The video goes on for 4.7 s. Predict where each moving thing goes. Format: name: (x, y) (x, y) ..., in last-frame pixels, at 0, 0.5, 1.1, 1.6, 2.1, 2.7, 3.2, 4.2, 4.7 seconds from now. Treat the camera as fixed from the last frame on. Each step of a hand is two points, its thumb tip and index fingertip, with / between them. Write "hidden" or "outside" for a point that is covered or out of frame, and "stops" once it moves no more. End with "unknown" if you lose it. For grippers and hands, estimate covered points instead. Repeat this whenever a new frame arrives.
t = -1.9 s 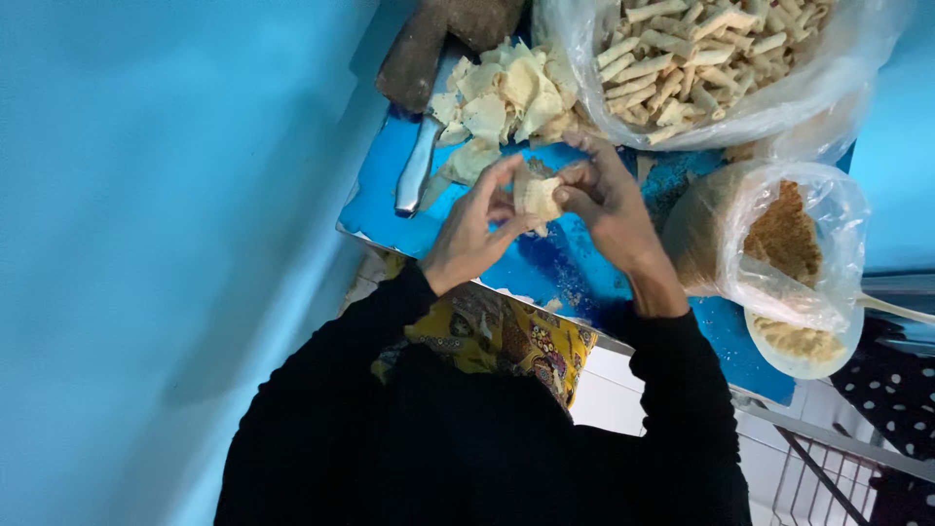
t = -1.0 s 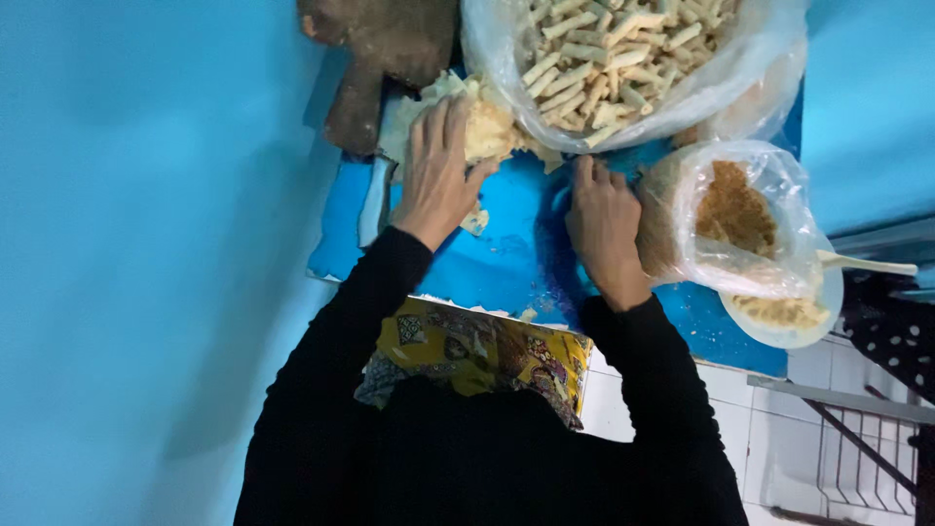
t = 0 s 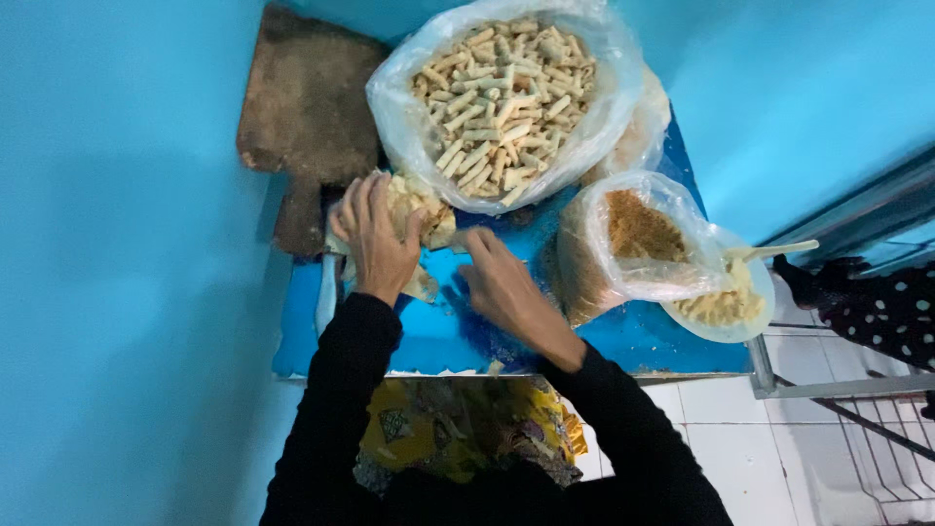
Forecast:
wooden cutting board with handle: (310, 110) (310, 110) (310, 110) (310, 110) (310, 110) (300, 143) (298, 143) (299, 150) (296, 153)
torn pastry wrapper scraps: (412, 207) (412, 219) (410, 226) (407, 223) (394, 215) stops
left hand: (421, 209)/(384, 174) (425, 225)/(402, 198) (404, 245)/(394, 229) (388, 250)/(384, 256) (370, 247)/(371, 243) (294, 261)/(259, 239) (298, 260)/(263, 241) (299, 261)/(268, 241) (297, 254)/(261, 236)
right hand: (462, 272)/(457, 242) (546, 317)/(551, 299) (528, 351)/(533, 334) (508, 355)/(515, 329) (524, 359)/(528, 333) (518, 350)/(518, 326) (518, 349)/(517, 328) (527, 339)/(524, 325) (527, 339)/(523, 325)

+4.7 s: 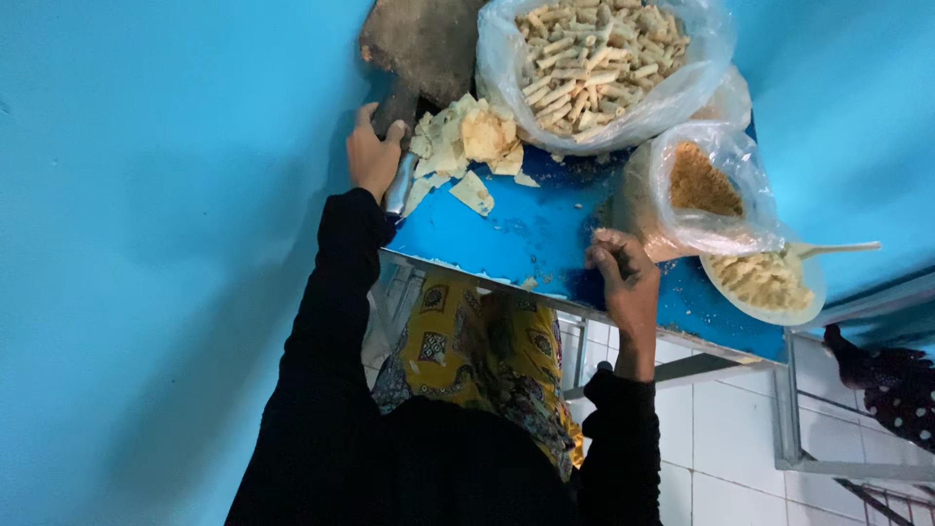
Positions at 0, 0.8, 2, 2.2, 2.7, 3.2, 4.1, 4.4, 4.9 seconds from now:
wooden cutting board with handle: (418, 47) (413, 94) (407, 97) (413, 86) (413, 59) (410, 55) (378, 85) (362, 97) (493, 281)
left hand: (404, 117)/(376, 94) (400, 111)/(374, 84) (397, 117)/(372, 93) (397, 114)/(371, 90) (394, 120)/(375, 101) (390, 100)/(380, 114) (332, 165)/(341, 161) (305, 190)/(316, 186) (335, 266)/(354, 279)
right hand: (598, 252)/(598, 237) (587, 243)/(586, 232) (586, 247)/(583, 233) (584, 248)/(581, 234) (621, 245)/(580, 235) (623, 243)/(573, 237) (522, 273)/(517, 249) (554, 230)/(554, 205) (608, 276)/(647, 234)

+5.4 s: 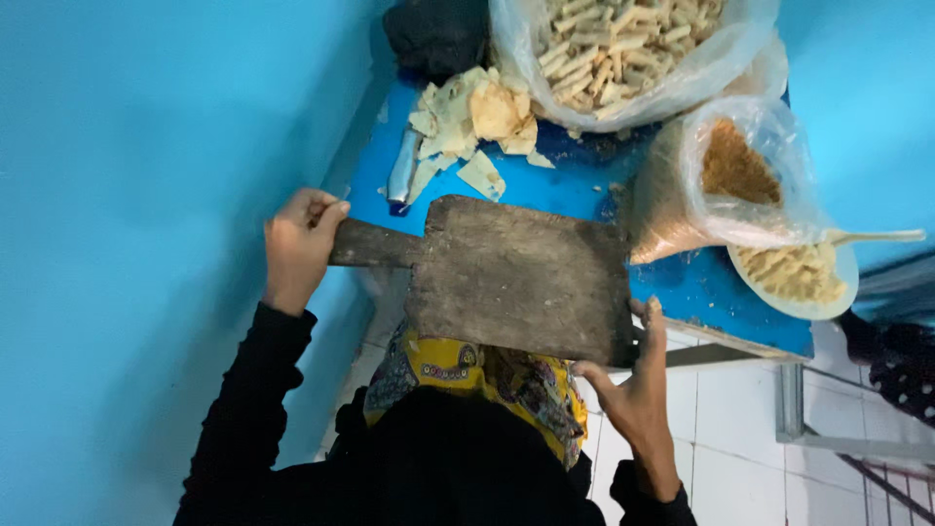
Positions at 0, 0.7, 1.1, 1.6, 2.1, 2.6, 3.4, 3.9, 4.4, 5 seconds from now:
wooden cutting board with handle: (504, 278) (505, 240) (504, 239) (515, 230) (513, 216) stops
clear plastic wrapper bag: (763, 70) (763, 70) (763, 70) (763, 70) (763, 70) (756, 70) (773, 52) outside (891, 48) (509, 326)
stack of round pastry wrappers: hidden hidden hidden hidden hidden hidden hidden outside (930, 20) (509, 299)
left hand: (341, 208)/(333, 210) (395, 215)/(376, 187) (494, 313)/(512, 282) (524, 264)/(529, 235) (504, 213)/(506, 191) (496, 219)/(501, 191) (503, 204)/(505, 181) (515, 191)/(513, 163) (534, 174)/(539, 140) (433, 294)/(498, 273)
right hand: (573, 364)/(656, 297) (610, 285)/(647, 254) (633, 288)/(661, 263) outside (828, 28)/outside outside outside outside (934, 9)/outside (525, 391)/(570, 275)

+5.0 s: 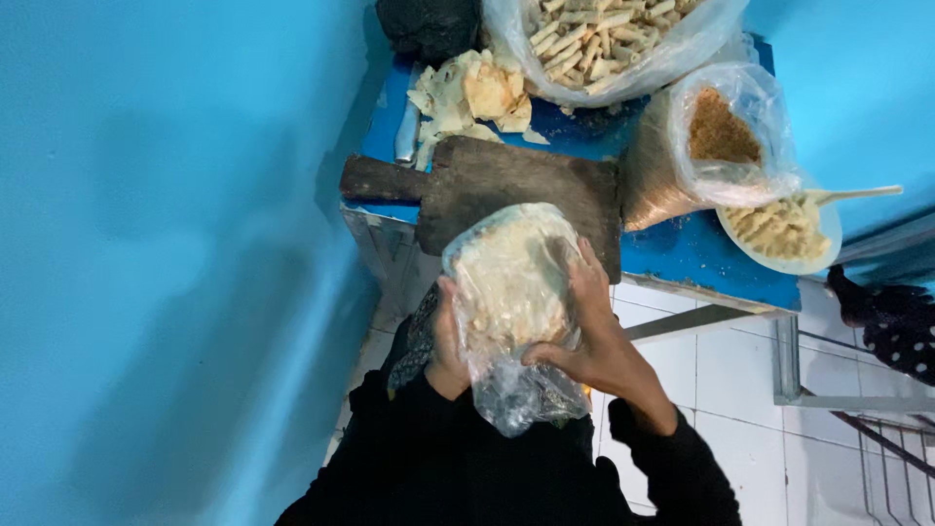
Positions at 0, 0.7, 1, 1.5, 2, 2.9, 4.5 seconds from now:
clear plastic wrapper bag: (511, 307) (522, 329) (561, 359) (543, 344) (580, 352) (576, 318) (549, 381)
stack of round pastry wrappers: (510, 281) (526, 309) (563, 342) (543, 343) (542, 349) (527, 325) (553, 391)
left hand: (441, 280)/(499, 258) (441, 316)/(501, 285) (475, 316)/(555, 313) (482, 326)/(518, 318) (468, 310)/(526, 303) (461, 312)/(504, 292) (511, 313)/(517, 300)
right hand: (528, 363)/(565, 256) (533, 377)/(604, 285) (584, 393)/(638, 295) (608, 356)/(622, 290) (691, 278)/(717, 235) (735, 351)/(745, 334) (590, 372)/(559, 348)

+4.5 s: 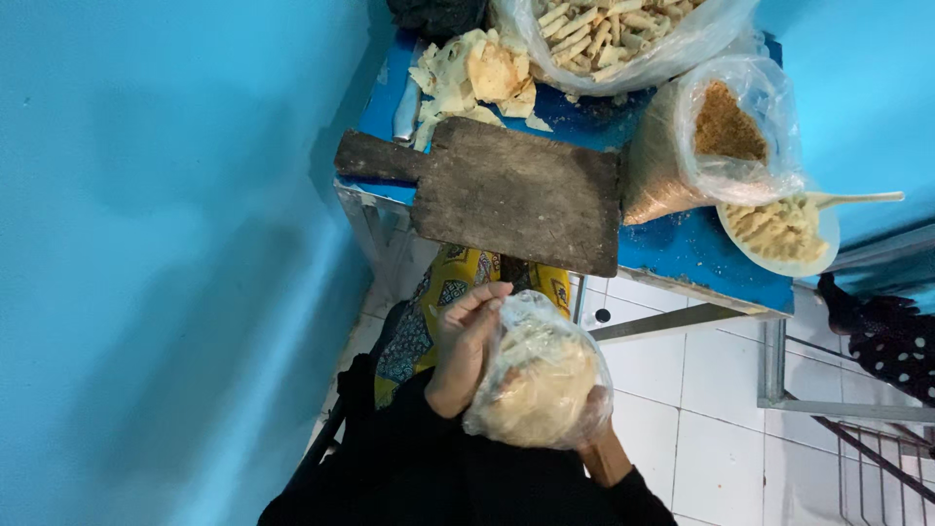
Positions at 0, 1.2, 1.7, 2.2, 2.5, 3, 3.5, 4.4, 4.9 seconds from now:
clear plastic wrapper bag: (538, 373) hidden (417, 37) stops
stack of round pastry wrappers: (541, 383) (612, 351) (641, 249) (492, 178) (500, 168) (523, 157) (549, 159) (595, 170) (597, 172)
stack of round pastry wrappers: hidden hidden hidden hidden hidden (482, 172) (491, 176) (459, 134) (438, 29)
right hand: (579, 366)/(549, 341) (674, 358)/(637, 321) (715, 270)/(685, 222) (522, 220)/(540, 169) (473, 242)/(527, 150) (537, 191)/(567, 145) (554, 180)/(589, 144) (603, 189)/(639, 157) (606, 193)/(643, 158)

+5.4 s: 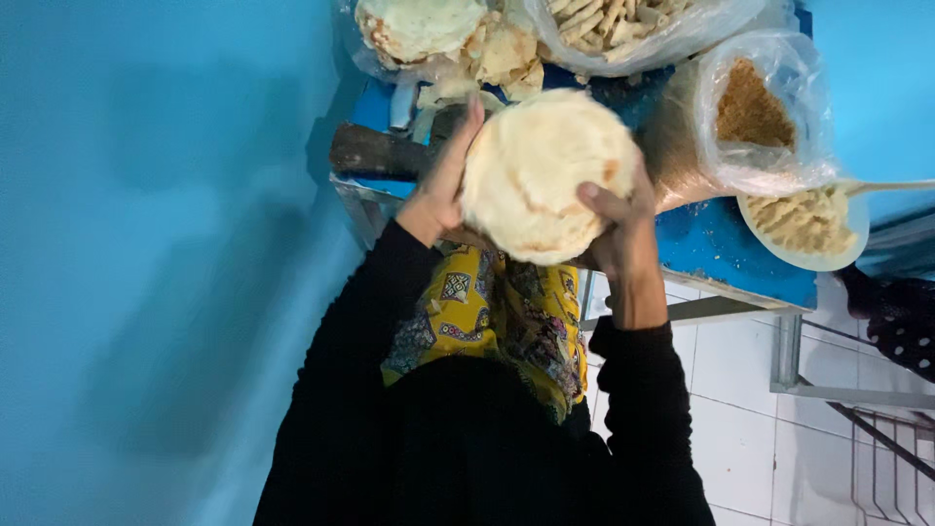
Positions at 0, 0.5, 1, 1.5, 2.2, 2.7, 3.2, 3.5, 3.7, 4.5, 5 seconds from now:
stack of round pastry wrappers: (549, 175) (518, 181) (519, 179) (512, 173) (458, 135) (458, 135) (458, 135) (458, 135) (458, 135) (458, 135) (451, 129)
single thin round pastry wrapper: hidden hidden hidden (594, 231) (580, 196) (568, 217) (579, 214) (578, 202) (620, 124) (552, 203) (569, 195)
left hand: (475, 107)/(525, 117) (460, 135)/(507, 135) (500, 146)/(516, 145) (479, 125)/(510, 128) (569, 196)/(561, 148) (573, 185)/(577, 174) (578, 194)/(580, 170) (565, 162)/(565, 161) (577, 127)/(590, 125) (503, 215)/(517, 198) (405, 136)/(390, 99)
right hand: (580, 190)/(600, 136) (502, 206)/(520, 173) (521, 228)/(506, 204) (630, 247)/(627, 244) (608, 165)/(592, 151) (593, 207)/(597, 185) (612, 207)/(609, 198) (623, 179)/(621, 175) (665, 145)/(662, 135) (591, 178)/(579, 165) (462, 166)/(462, 152)

